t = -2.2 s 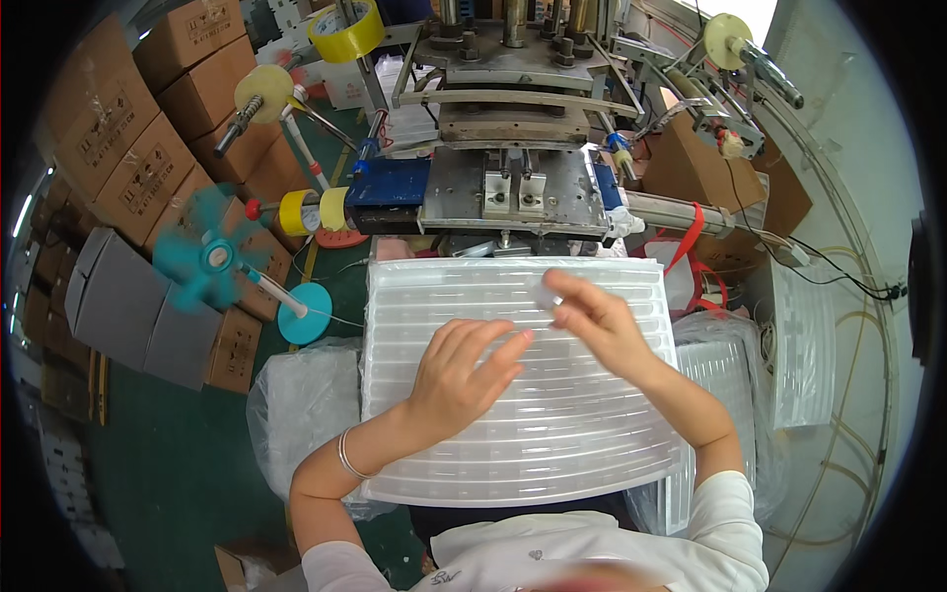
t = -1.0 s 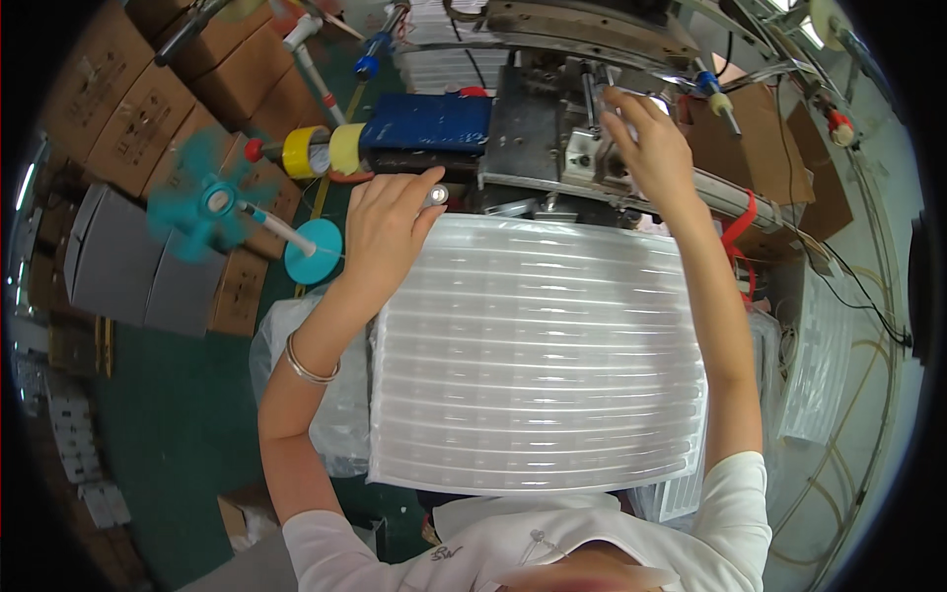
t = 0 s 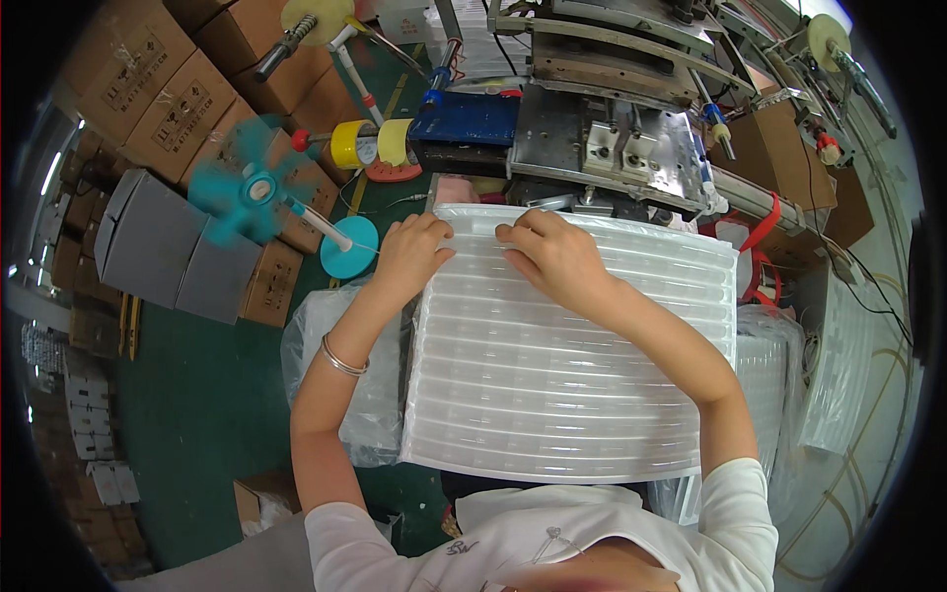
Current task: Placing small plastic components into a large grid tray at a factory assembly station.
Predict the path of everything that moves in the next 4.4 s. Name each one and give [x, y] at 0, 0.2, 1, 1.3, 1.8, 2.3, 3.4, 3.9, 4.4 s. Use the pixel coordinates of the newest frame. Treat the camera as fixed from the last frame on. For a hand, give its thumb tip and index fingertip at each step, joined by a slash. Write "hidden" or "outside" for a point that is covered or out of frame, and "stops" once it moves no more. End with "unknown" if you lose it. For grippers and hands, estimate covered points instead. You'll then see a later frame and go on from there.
small translucent plastic tube: [624, 118] [625, 114] [627, 99] [538, 150] hidden hidden hidden hidden hidden
small translucent plastic tube: hidden [513, 242] [696, 158] [630, 102] [629, 111] hidden [546, 158] [521, 221] hidden
left hand: [446, 255]/[446, 240] [446, 253]/[443, 238] [636, 138]/[638, 109] [537, 170]/[543, 142] [485, 237]/[496, 219] [486, 233]/[493, 206] [552, 173]/[555, 141] [505, 238]/[516, 218] [508, 242]/[513, 223]
right hand: [513, 258]/[504, 239] [526, 258]/[518, 235] [696, 169]/[700, 146] [631, 118]/[633, 102] [535, 232]/[518, 213] [539, 234]/[529, 213] [623, 112]/[626, 98] [551, 245]/[533, 229] [557, 243]/[545, 227]

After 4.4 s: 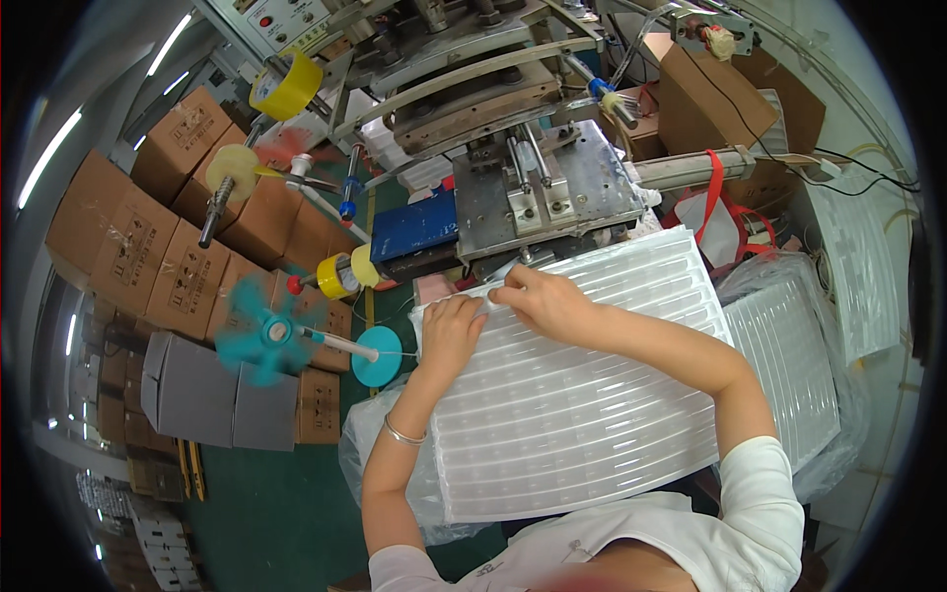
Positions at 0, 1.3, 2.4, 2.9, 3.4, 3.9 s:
small translucent plastic tube: [525, 155] [525, 155] [525, 155] [525, 155] [515, 265] [524, 284]
small translucent plastic tube: hidden hidden hidden [602, 256] [533, 154] [539, 162]
left hand: [482, 320]/[480, 303] [506, 368]/[501, 349] [496, 369]/[493, 347] [535, 218]/[513, 191] [524, 273]/[514, 249] [518, 301]/[515, 286]
right hand: [517, 308]/[500, 300] [544, 362]/[532, 353] [572, 357]/[551, 348] [614, 280]/[604, 261] [541, 172]/[536, 162] [554, 298]/[533, 288]

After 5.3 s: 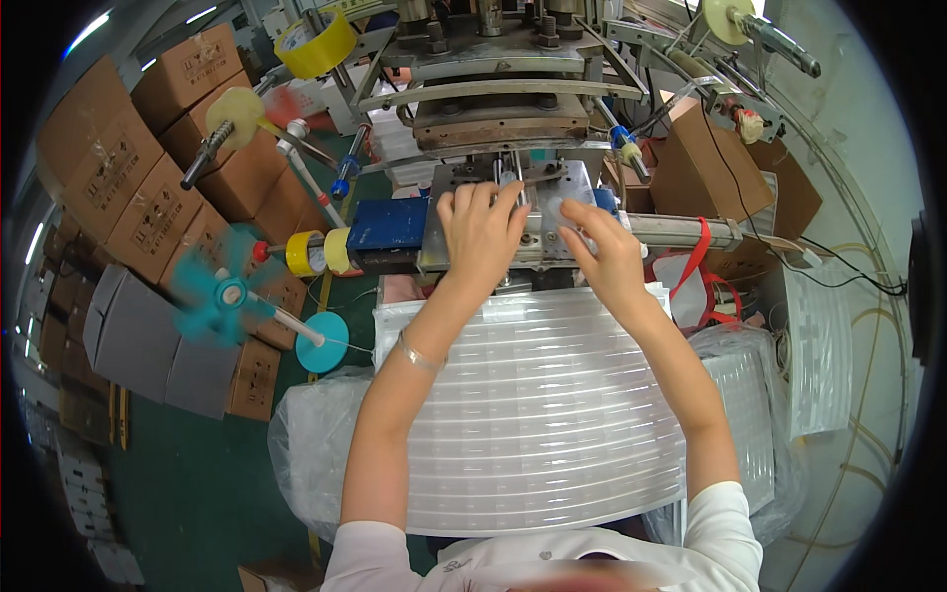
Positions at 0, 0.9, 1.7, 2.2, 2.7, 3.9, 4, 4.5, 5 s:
small translucent plastic tube: [561, 212] [519, 178] [519, 178] [519, 178] [532, 286] hidden hidden hidden hidden
small translucent plastic tube: hidden hidden [549, 291] [581, 237] [537, 176] hidden hidden [512, 174] [543, 293]
small translucent plastic tube: hidden hidden hidden hidden hidden [583, 289] [591, 270] [561, 203] [538, 186]
left hand: [527, 211]/[519, 188] [486, 320]/[490, 307] [471, 317]/[473, 291] [521, 204]/[513, 179] [526, 295]/[533, 276] [506, 311]/[504, 285] [503, 295]/[498, 267] [521, 214]/[513, 193] [542, 308]/[547, 285]
right hand: [564, 232]/[566, 209] [536, 319]/[518, 307] [554, 305]/[544, 287] [579, 255]/[579, 231] [537, 190]/[535, 175] [578, 296]/[579, 282] [594, 287]/[594, 277] [562, 225]/[563, 202] [544, 199]/[552, 171]

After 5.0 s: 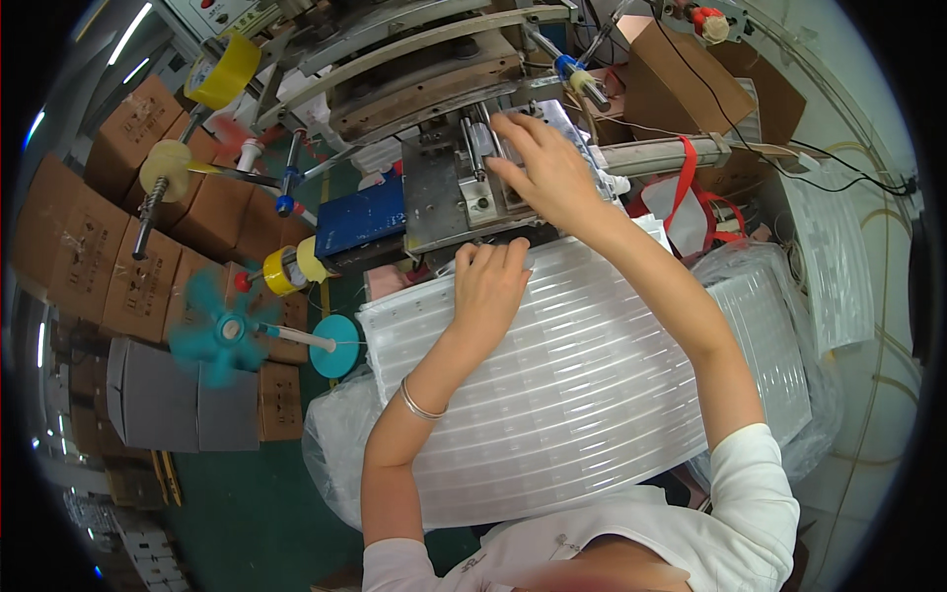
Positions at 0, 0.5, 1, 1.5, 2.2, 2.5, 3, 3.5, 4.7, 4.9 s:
small translucent plastic tube: [482, 141] [482, 141] [482, 141] [482, 141] [550, 220] [570, 246] hidden hidden hidden hidden
small translucent plastic tube: hidden hidden [582, 241] [561, 201] [482, 141] [482, 141] hidden hidden [542, 275] hidden
small translucent plastic tube: hidden hidden hidden hidden hidden hidden hidden [600, 218] [487, 146] [487, 146]
left hand: [529, 275]/[528, 250] [536, 284]/[543, 266] [489, 320]/[490, 290] [464, 189]/[448, 160] [548, 280]/[546, 258] [561, 267]/[564, 256] [564, 281]/[567, 251] [477, 273]/[473, 242] [541, 291]/[542, 267] [586, 266]/[588, 245]
right hand: [502, 159]/[503, 127] [580, 273]/[562, 262] [581, 253]/[580, 236] [571, 219]/[564, 194] [511, 145]/[513, 124] [591, 240]/[584, 231] [601, 256]/[593, 250] [605, 218]/[601, 214] [595, 190]/[591, 183] [624, 244]/[609, 234]

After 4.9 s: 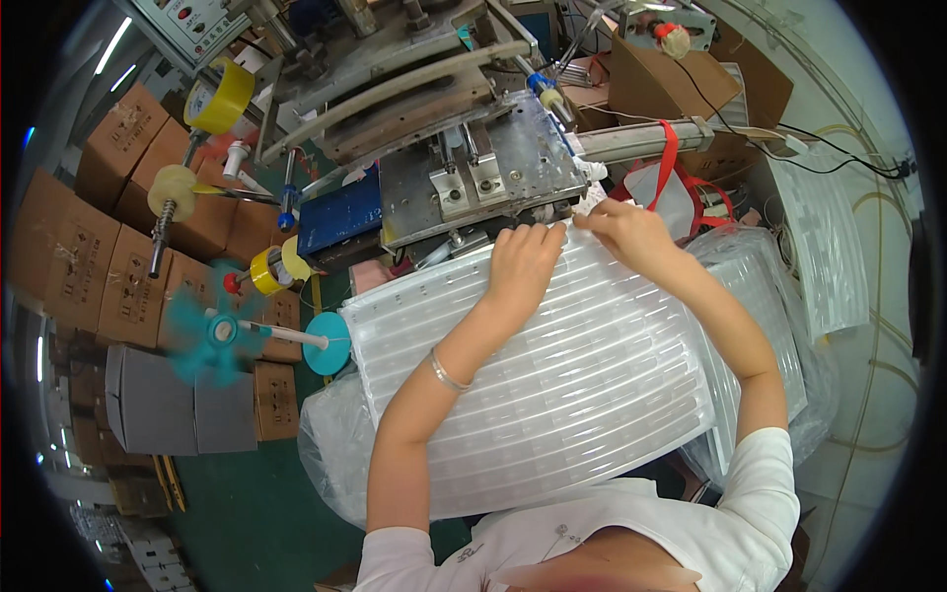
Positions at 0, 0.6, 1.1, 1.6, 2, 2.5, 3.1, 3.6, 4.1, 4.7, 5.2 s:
small translucent plastic tube: [456, 145] [456, 145] [456, 145] [432, 178] hidden hidden hidden hidden hidden hidden hidden
small translucent plastic tube: hidden [620, 204] [563, 177] [445, 136] [457, 128] hidden hidden [426, 141] hidden hidden hidden
small translucent plastic tube: hidden hidden hidden hidden hidden hidden [617, 186] [491, 145] [445, 132] stops
left hand: [560, 254]/[561, 232] [559, 258]/[558, 245] [450, 191]/[431, 163] [452, 212]/[448, 184] [525, 264]/[523, 233] [601, 242]/[596, 223] [474, 256]/[463, 232] [452, 171]/[438, 153] [544, 268]/[548, 243] [611, 253]/[612, 239] [413, 373]/[410, 362]
right hand: [599, 230]/[583, 220] [615, 212]/[615, 201] [579, 195]/[565, 172] [460, 154]/[452, 139] [536, 148]/[533, 127] [638, 232]/[614, 224] [627, 192]/[626, 180] [494, 167]/[487, 141] [498, 145]/[498, 125] [610, 182]/[604, 171] [402, 331]/[388, 327]

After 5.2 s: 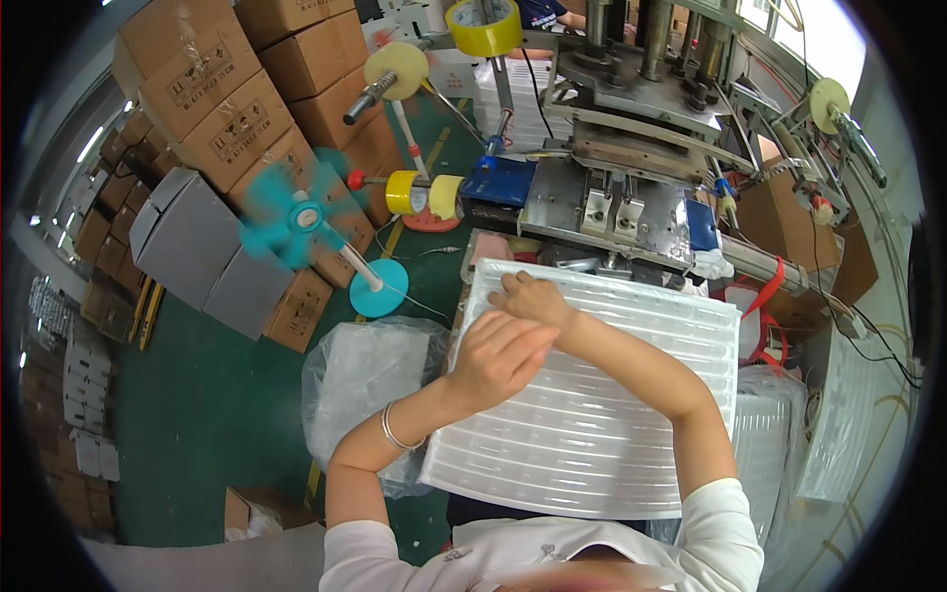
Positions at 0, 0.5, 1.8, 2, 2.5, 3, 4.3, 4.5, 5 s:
small translucent plastic tube: [629, 173] [629, 173] [464, 285] hidden hidden hidden hidden hidden hidden
small translucent plastic tube: hidden [642, 258] [650, 195] [641, 196] [615, 200] [587, 206] hidden hidden hidden
small translucent plastic tube: hidden hidden hidden [571, 282] [662, 249] [647, 177] hidden hidden [625, 172]
small translucent plastic tube: hidden hidden hidden hidden hidden hidden hidden [540, 287] [670, 205]
left hand: [540, 345]/[552, 334] [614, 223]/[610, 198] [470, 298]/[463, 279] [489, 305]/[489, 287] [555, 252]/[555, 228] [590, 221]/[594, 196] [504, 309]/[511, 292] [512, 297]/[518, 277] [631, 202]/[626, 176]
right hand: [511, 310]/[498, 300] [645, 266]/[648, 250] [498, 324]/[485, 314] [564, 296]/[566, 279] [664, 274]/[664, 247] [648, 198]/[648, 181] [535, 306]/[534, 296] [552, 302]/[550, 288] [667, 219]/[674, 195]

